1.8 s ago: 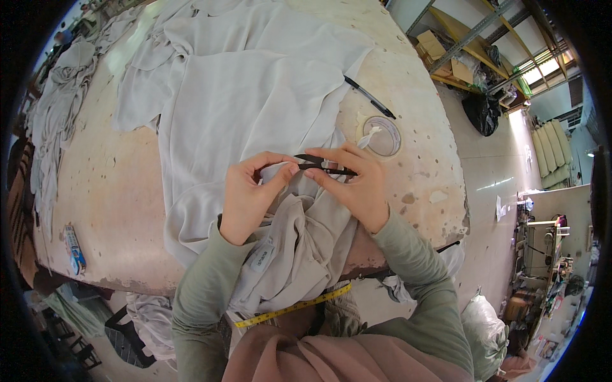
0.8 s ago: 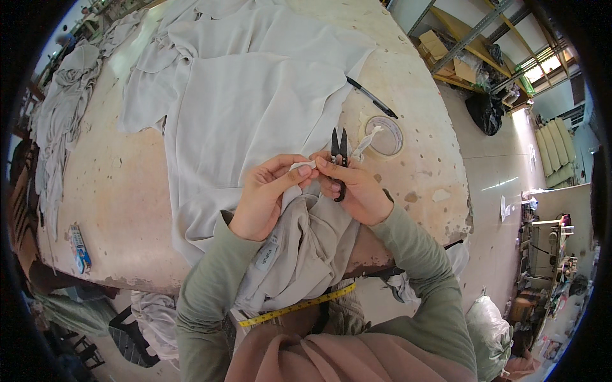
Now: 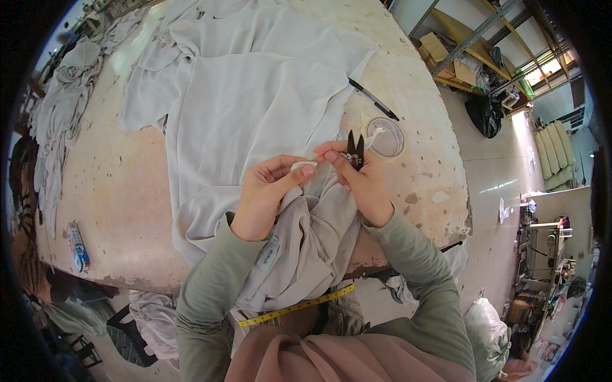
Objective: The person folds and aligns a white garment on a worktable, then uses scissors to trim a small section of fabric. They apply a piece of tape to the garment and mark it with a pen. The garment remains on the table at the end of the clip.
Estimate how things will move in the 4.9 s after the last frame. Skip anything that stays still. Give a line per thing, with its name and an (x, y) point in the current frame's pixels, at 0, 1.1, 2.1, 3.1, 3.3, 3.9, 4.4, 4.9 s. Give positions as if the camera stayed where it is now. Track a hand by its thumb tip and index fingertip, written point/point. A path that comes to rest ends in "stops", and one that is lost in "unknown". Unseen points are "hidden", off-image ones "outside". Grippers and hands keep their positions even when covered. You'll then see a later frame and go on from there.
white garment: (304, 244) (298, 241) (279, 257) (193, 302) (100, 207) (200, 186) (158, 226) (152, 235)
black thread snips: (355, 155) (424, 127) hidden hidden hidden (435, 150) stops
roll of masking tape: (384, 138) (384, 138) (407, 131) (415, 130) stops
left hand: (308, 168)/(311, 164) (296, 158)/(294, 153) (230, 232)/(229, 211) (72, 274)/(55, 253) (24, 228)/(20, 218) (207, 243)/(187, 201) (129, 306)/(130, 289) (110, 296)/(118, 288)
right hand: (327, 155)/(321, 153) (428, 131)/(439, 123) (394, 134)/(395, 119) (407, 206)/(370, 207) (484, 85)/(473, 38) (339, 247)/(315, 230) (366, 178)/(353, 167) (354, 176)/(347, 159)

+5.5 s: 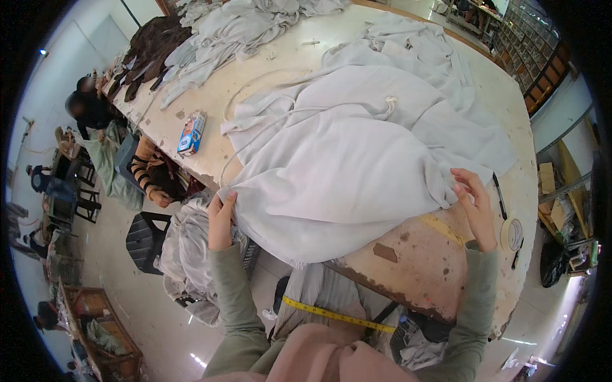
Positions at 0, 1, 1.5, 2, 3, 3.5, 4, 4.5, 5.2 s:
white garment: (344, 162) (350, 164) (335, 177) (331, 169) (369, 185) stops
roll of masking tape: (513, 235) (513, 235) (513, 235) (513, 235) (409, 247) (397, 223) (458, 301) (478, 285) (503, 261)
small piece of masking tape: hidden hidden hidden hidden hidden (408, 267) hidden hidden (379, 215)
left hand: (233, 192)/(235, 186) (325, 231)/(330, 220) (238, 216)/(247, 213) (201, 203)/(207, 196) (405, 264)/(419, 247) (392, 251)/(401, 226) (437, 337)/(461, 330) (433, 257)/(436, 224) (368, 258)/(369, 235)
right hand: (456, 187)/(454, 171) (342, 240)/(340, 223) (370, 211)/(370, 204) (434, 170)/(436, 167) (450, 226)/(440, 215) (411, 288)/(420, 279) (512, 258)/(515, 237) (495, 246)/(508, 233) (377, 219)/(385, 207)

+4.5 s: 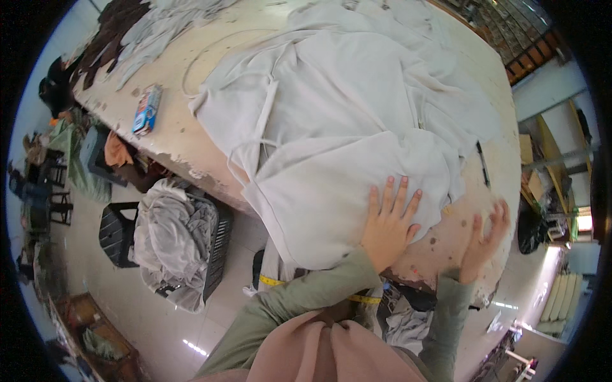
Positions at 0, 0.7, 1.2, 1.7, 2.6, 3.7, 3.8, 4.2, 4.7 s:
roll of masking tape: (466, 253) (489, 230) stops
black pen: (483, 163) (483, 163) (475, 158) (500, 164) (388, 164) (385, 192) (383, 189) (382, 187) (385, 184)
small piece of masking tape: hidden (358, 181) (357, 179) (353, 204) stops
left hand: (417, 226)/(420, 190) (348, 230)/(346, 204) (351, 186)/(350, 181) (350, 225)/(357, 201) (348, 242)/(354, 216) (341, 243)/(347, 217) (341, 242)/(347, 217) (341, 241)/(348, 218) (341, 239)/(350, 212)
right hand: (483, 215)/(496, 203) (354, 185)/(363, 172) (480, 165)/(482, 159) (503, 167)/(508, 162) (366, 126)/(360, 120) (343, 193)/(357, 201) (343, 192)/(357, 200) (344, 190)/(357, 197) (346, 188)/(360, 198)

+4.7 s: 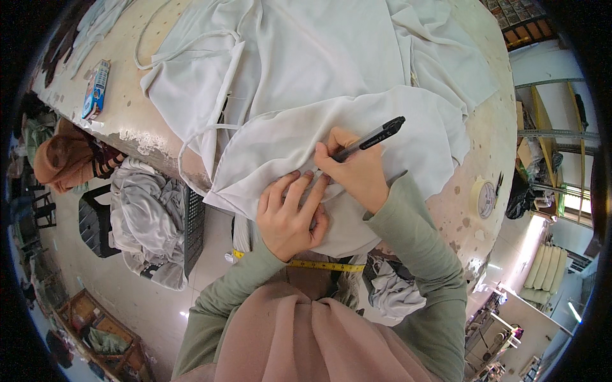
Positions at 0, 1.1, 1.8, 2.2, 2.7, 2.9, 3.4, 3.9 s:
black pen: (364, 142) (374, 139) (372, 144) (372, 139) (375, 136) (375, 137) (369, 148) (365, 149)
right hand: (316, 147)/(334, 159) (323, 143)/(338, 155) (325, 143)/(339, 156) (328, 139)/(342, 151) (333, 135)/(347, 149) (333, 136)/(346, 149) (322, 150)/(337, 162) (321, 153)/(333, 161)

